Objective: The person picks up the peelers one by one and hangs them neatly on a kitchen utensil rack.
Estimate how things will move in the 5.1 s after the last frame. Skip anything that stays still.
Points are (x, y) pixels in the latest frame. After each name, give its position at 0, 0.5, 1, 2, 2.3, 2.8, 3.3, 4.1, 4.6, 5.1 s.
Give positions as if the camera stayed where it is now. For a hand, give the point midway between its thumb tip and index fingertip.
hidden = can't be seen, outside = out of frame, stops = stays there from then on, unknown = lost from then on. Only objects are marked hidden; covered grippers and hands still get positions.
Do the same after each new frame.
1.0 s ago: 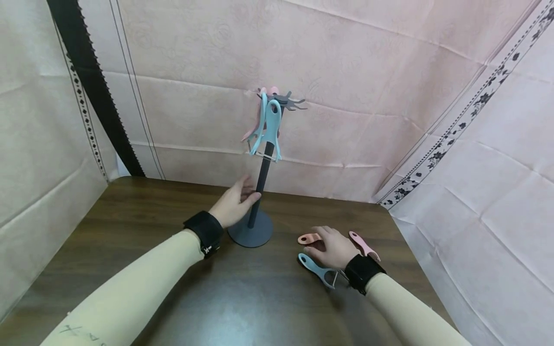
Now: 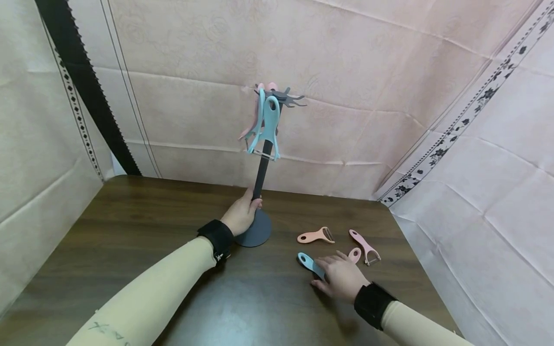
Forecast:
light blue peeler: (313, 266) (311, 264) (310, 265) (324, 178) (319, 138) (311, 106) (305, 104) (297, 111) (296, 111) (295, 116)
right hand: (312, 271) (314, 276) (319, 274) (323, 187) (318, 147) (308, 118) (302, 115) (293, 122) (292, 123) (296, 138)

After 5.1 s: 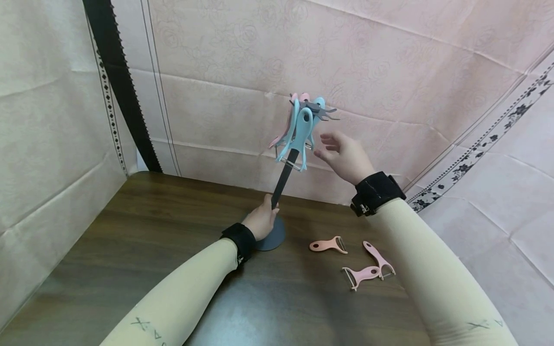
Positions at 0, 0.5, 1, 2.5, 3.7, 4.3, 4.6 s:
orange peeler: (328, 245) (328, 245) (328, 245) (325, 245) (329, 214) (336, 178) (343, 155)
right hand: (315, 144) (320, 205) (322, 237) (332, 247) (334, 221) (334, 185) (339, 164)

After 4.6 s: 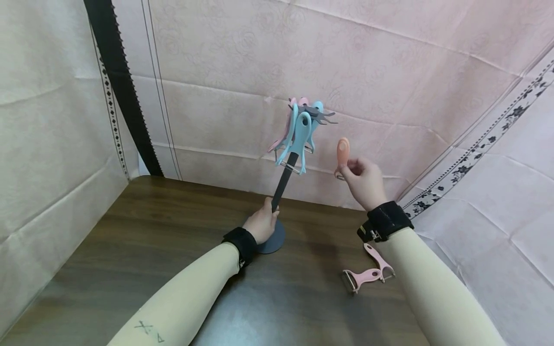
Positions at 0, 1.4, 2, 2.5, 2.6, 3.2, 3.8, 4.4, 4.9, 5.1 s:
orange peeler: (342, 158) (334, 125) (328, 128) (326, 129) (326, 129) (319, 136) stops
pink peeler: (380, 259) (380, 259) (380, 259) (380, 259) (380, 259) (380, 259) (380, 259) (367, 249) stops
right hand: (338, 166) (331, 135) (325, 141) (321, 142) (321, 142) (325, 150) (360, 229) (370, 257) (376, 259) (376, 258)

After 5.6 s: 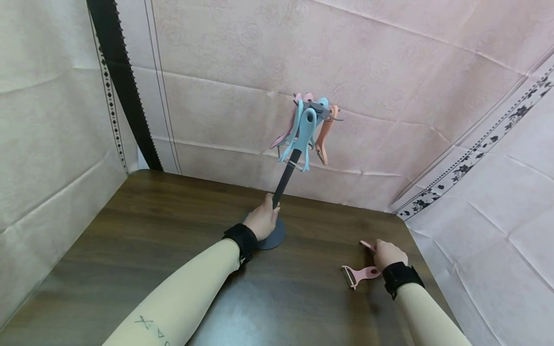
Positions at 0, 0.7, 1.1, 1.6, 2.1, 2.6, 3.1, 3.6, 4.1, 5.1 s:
pink peeler: (369, 247) (369, 245) (362, 220) (356, 188) (350, 158) (335, 145) (328, 143) (327, 146) (324, 146) (317, 144)
right hand: (375, 254) (374, 248) (363, 223) (357, 188) (349, 158) (335, 143) (328, 142) (326, 145) (323, 147) (329, 158)

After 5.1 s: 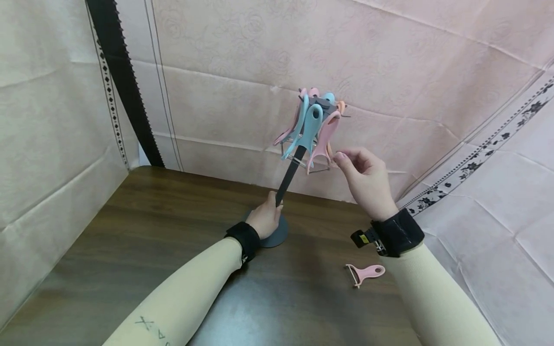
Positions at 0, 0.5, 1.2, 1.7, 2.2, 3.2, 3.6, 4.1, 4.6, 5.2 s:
pink peeler: (365, 274) (365, 274) (363, 275) (365, 275) (364, 272) (357, 263) (356, 239) (362, 201) (368, 153) (349, 143)
right hand: (335, 156) (348, 229) (371, 272) (367, 277) (365, 278) (358, 265) (356, 238) (361, 201) (364, 151) (345, 141)

